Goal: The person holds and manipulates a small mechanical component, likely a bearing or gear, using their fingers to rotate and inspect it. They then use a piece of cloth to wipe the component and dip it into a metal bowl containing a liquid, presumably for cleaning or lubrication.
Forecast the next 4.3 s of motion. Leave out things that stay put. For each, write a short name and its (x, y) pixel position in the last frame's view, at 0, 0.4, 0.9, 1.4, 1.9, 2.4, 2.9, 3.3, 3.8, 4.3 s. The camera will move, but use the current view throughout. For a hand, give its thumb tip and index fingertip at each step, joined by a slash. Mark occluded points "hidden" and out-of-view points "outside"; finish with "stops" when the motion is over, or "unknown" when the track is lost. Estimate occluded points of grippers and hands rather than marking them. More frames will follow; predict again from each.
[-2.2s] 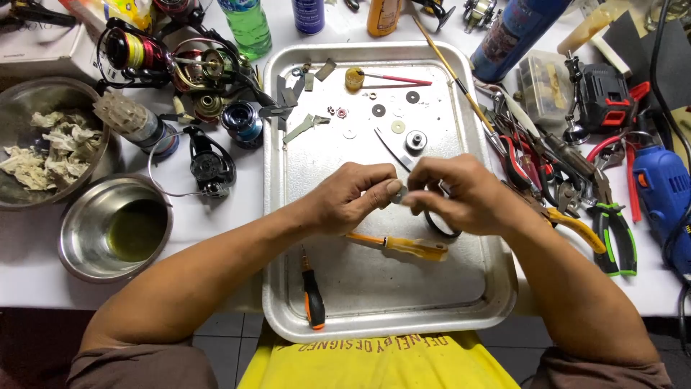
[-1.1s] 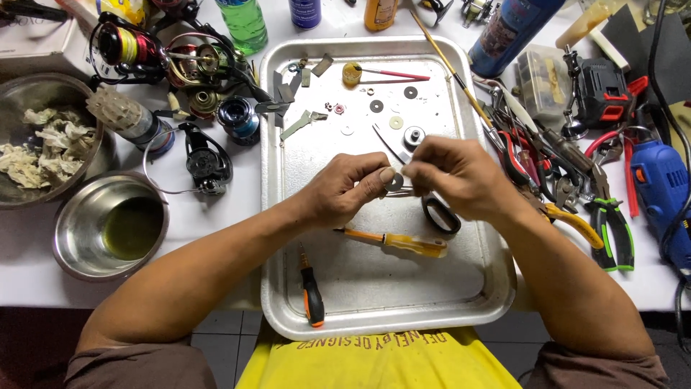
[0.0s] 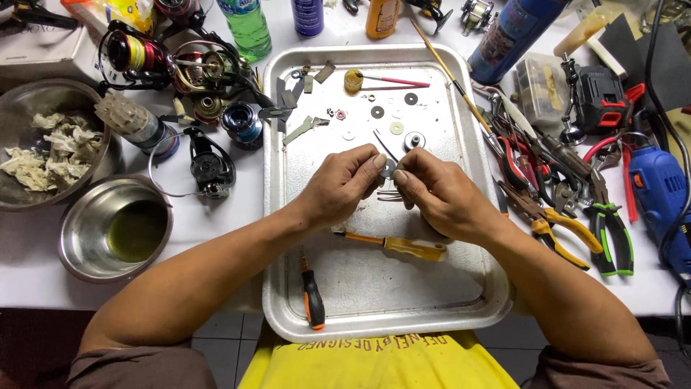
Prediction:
small gray metal washer: (389, 169) (393, 178) (395, 187) (395, 188) (397, 196) stops
left hand: (383, 157)/(382, 186) (387, 165)/(384, 195) (391, 174)/(387, 200) (389, 175)/(387, 199) (392, 183)/(389, 205) (397, 188)/(391, 212) stops
right hand: (400, 171)/(397, 181) (393, 187)/(393, 180) (398, 193)/(398, 194) (395, 197)/(400, 195) (402, 202)/(403, 205) (401, 208)/(404, 211) (395, 206)/(405, 205) (399, 205)/(400, 207) (397, 206)/(399, 206) (404, 210)/(404, 210)

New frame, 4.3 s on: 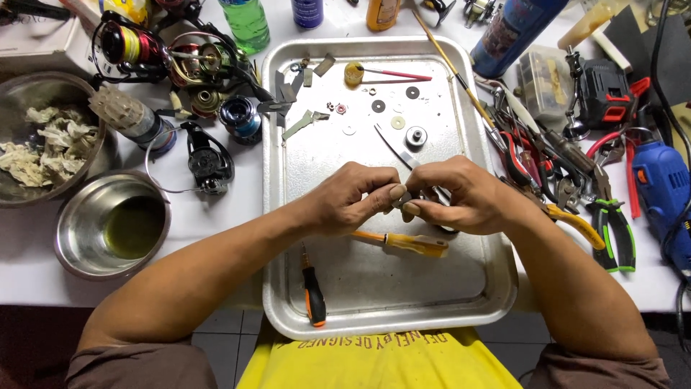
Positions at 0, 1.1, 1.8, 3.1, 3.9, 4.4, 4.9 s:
left hand: (400, 186)/(393, 209) (394, 175)/(390, 199) (393, 173)/(386, 201) (401, 179)/(398, 203) (395, 177)/(385, 203) (401, 188)/(388, 212) (400, 192)/(391, 213)
right hand: (407, 208)/(406, 209) (400, 197)/(398, 205) (411, 190)/(410, 196) (406, 196)/(400, 194) (417, 194)/(418, 194) (402, 207)/(411, 205) (401, 217)/(416, 214)

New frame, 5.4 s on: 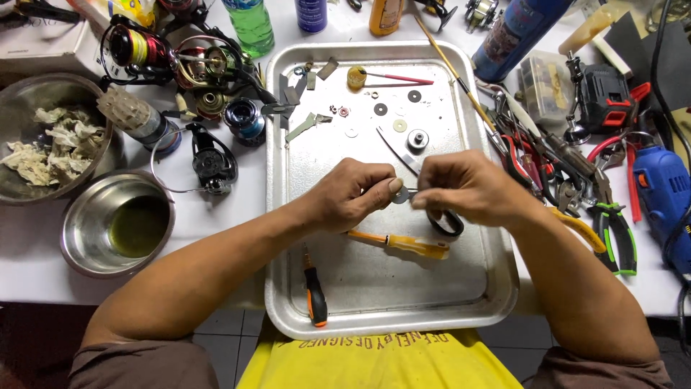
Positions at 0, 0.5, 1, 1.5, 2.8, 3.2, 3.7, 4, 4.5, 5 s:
small gray metal washer: (399, 194) (399, 192) (399, 185) (401, 184) (399, 178) (400, 180) (400, 180) (400, 180) (392, 168) (399, 184)
left hand: (398, 181)/(388, 207) (396, 179)/(387, 206) (395, 174)/(399, 200) (394, 174)/(396, 201) (395, 168)/(399, 196) (396, 170)/(400, 199) (396, 169)/(401, 199) (398, 168)/(402, 199) (388, 156)/(388, 183) (393, 172)/(391, 199)
right hand: (412, 205)/(422, 206) (408, 189)/(417, 194) (402, 183)/(405, 204) (410, 184)/(409, 196) (406, 177)/(401, 195) (406, 178)/(401, 196) (409, 178)/(403, 197) (409, 179)/(404, 199) (415, 176)/(412, 192) (403, 189)/(404, 192)

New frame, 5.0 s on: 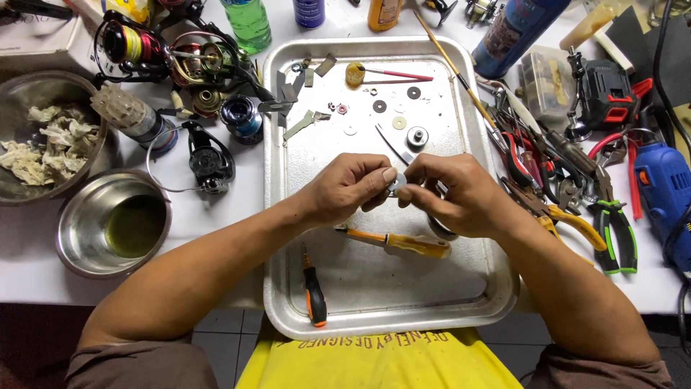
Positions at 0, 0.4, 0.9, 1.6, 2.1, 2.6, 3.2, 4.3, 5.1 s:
small gray metal washer: (397, 183) (398, 192) (398, 194) (399, 200) (399, 199) (399, 202) (397, 194) (393, 193) (405, 188)
left hand: (392, 171)/(390, 198) (393, 182)/(392, 207) (392, 183)/(391, 208) (396, 189)/(393, 214) (398, 190)/(392, 216) (397, 191)/(387, 213) (395, 180)/(387, 209) (391, 174)/(383, 203) (399, 188)/(411, 184)
right hand: (402, 188)/(403, 191) (398, 199)/(403, 192) (402, 196)/(404, 196) (397, 208)/(402, 200) (407, 204)/(404, 203) (404, 212)/(407, 206) (401, 203)/(408, 200) (421, 183)/(416, 193) (418, 187)/(415, 192)

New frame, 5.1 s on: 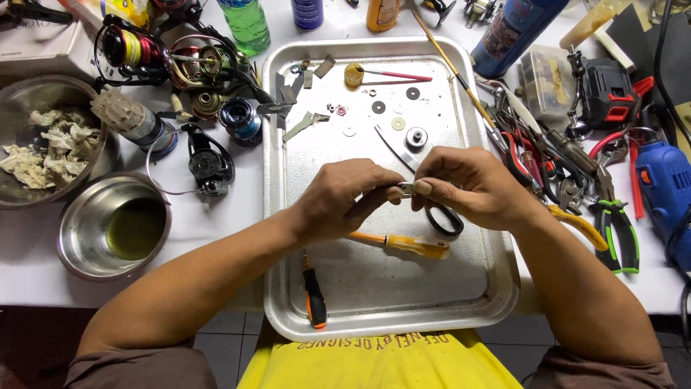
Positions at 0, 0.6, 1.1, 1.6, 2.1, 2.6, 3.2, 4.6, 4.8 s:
left hand: (398, 189)/(410, 185) (400, 196)/(409, 191) (405, 198)/(412, 195) (406, 195)/(410, 196) (403, 193)/(411, 195) (405, 198)/(412, 200) (401, 190)/(410, 188) stops
right hand: (417, 188)/(414, 192) (413, 191)/(412, 203) (411, 200)/(400, 204) (403, 201)/(396, 205) (408, 198)/(400, 204) (413, 201)/(405, 210) (415, 191)/(414, 196) (409, 191)/(396, 205) (410, 188)/(402, 191)

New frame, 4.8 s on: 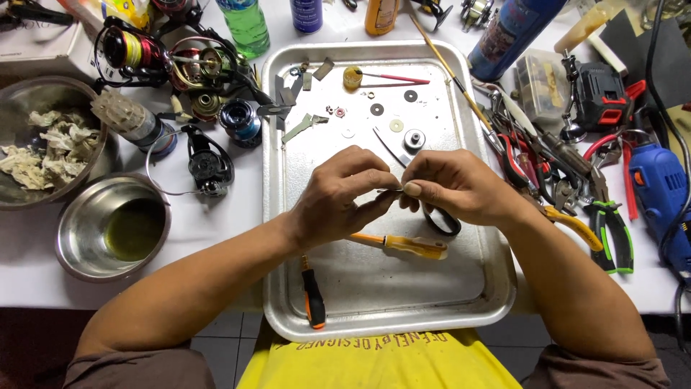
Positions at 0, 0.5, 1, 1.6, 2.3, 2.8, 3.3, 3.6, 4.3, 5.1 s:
left hand: (398, 190)/(403, 187) (395, 186)/(402, 184) (398, 188)/(404, 183) (402, 193)/(407, 189) (401, 198)/(406, 195) (400, 201)/(406, 201) (393, 192)/(401, 182) (392, 193)/(401, 184) (398, 193)/(398, 196) (402, 196)/(399, 202)
right hand: (408, 188)/(400, 192) (407, 183)/(405, 186) (404, 183)/(399, 192) (402, 192)/(397, 200) (409, 195)/(400, 205) (404, 203)/(402, 210) (422, 186)/(416, 183) (414, 194)/(408, 186) (404, 200)/(397, 173) (408, 201)/(396, 176)

